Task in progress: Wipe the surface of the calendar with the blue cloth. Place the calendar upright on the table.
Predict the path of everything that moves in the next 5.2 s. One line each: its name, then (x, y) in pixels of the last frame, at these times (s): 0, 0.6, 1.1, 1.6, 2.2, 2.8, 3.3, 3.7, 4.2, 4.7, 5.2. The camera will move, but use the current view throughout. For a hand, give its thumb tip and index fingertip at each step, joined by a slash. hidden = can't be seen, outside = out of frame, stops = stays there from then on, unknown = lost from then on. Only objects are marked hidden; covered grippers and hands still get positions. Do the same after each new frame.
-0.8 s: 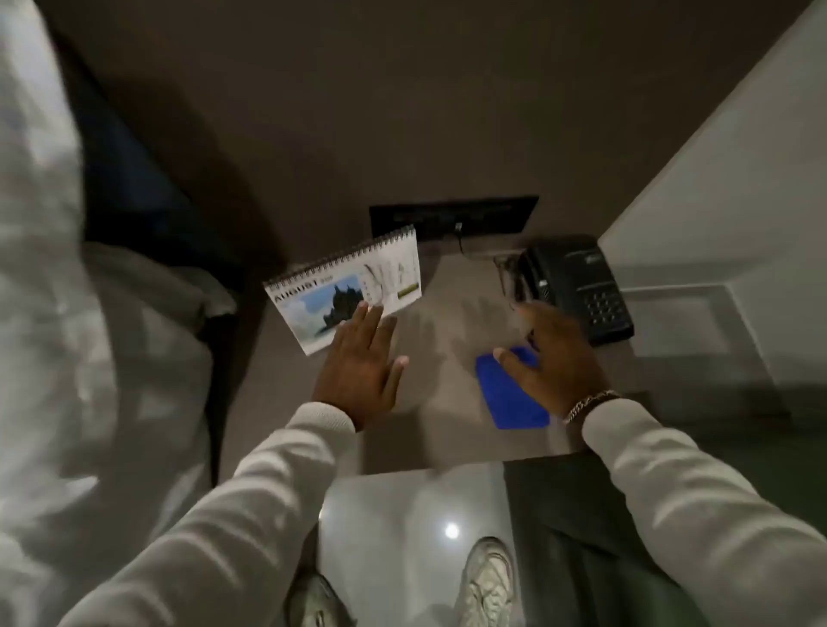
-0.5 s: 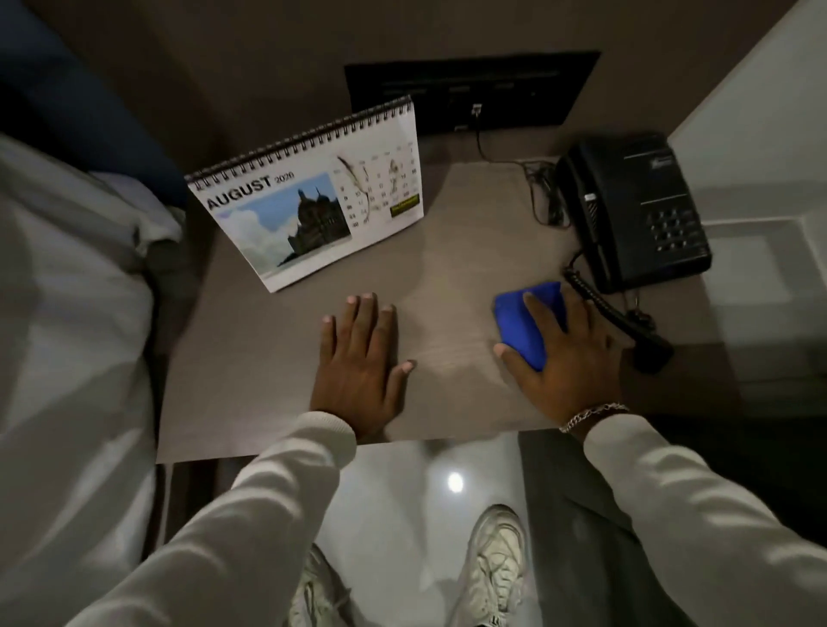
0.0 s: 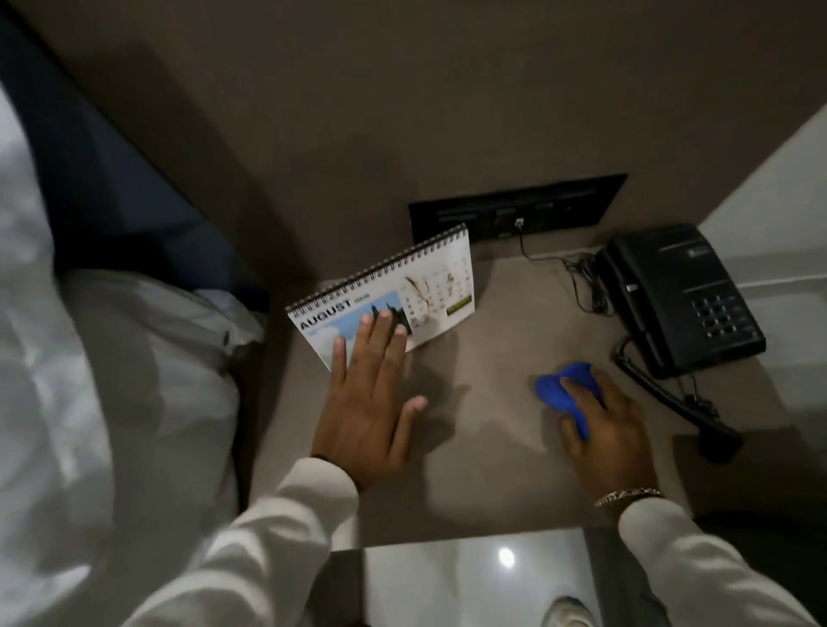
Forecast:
white spiral desk calendar: (392, 304) (398, 302) (399, 291) (404, 295) (400, 298) (402, 296) (402, 294) (405, 294) (404, 306) (393, 307) (382, 285)
blue cloth: (571, 396) (444, 330) (413, 306) (424, 292) (429, 307) (437, 271) (446, 280) (381, 331) (544, 405) (555, 445) (555, 445)
left hand: (421, 394)/(400, 330) (380, 339)/(399, 250) (380, 346)/(401, 255) (382, 352)/(410, 256) (381, 352)/(409, 257) (378, 357)/(408, 260) (374, 356)/(404, 260) (378, 347)/(404, 258) (366, 345)/(397, 269) (271, 307)/(292, 326) (266, 237)/(308, 261)
right hand: (566, 418)/(569, 391) (433, 334)/(455, 304) (388, 311)/(412, 286) (404, 298)/(427, 277) (413, 308)/(440, 292) (415, 278)/(444, 254) (432, 282)/(460, 263) (375, 340)/(388, 324) (548, 414)/(546, 391) (487, 233)/(511, 219) (484, 236)/(493, 234)

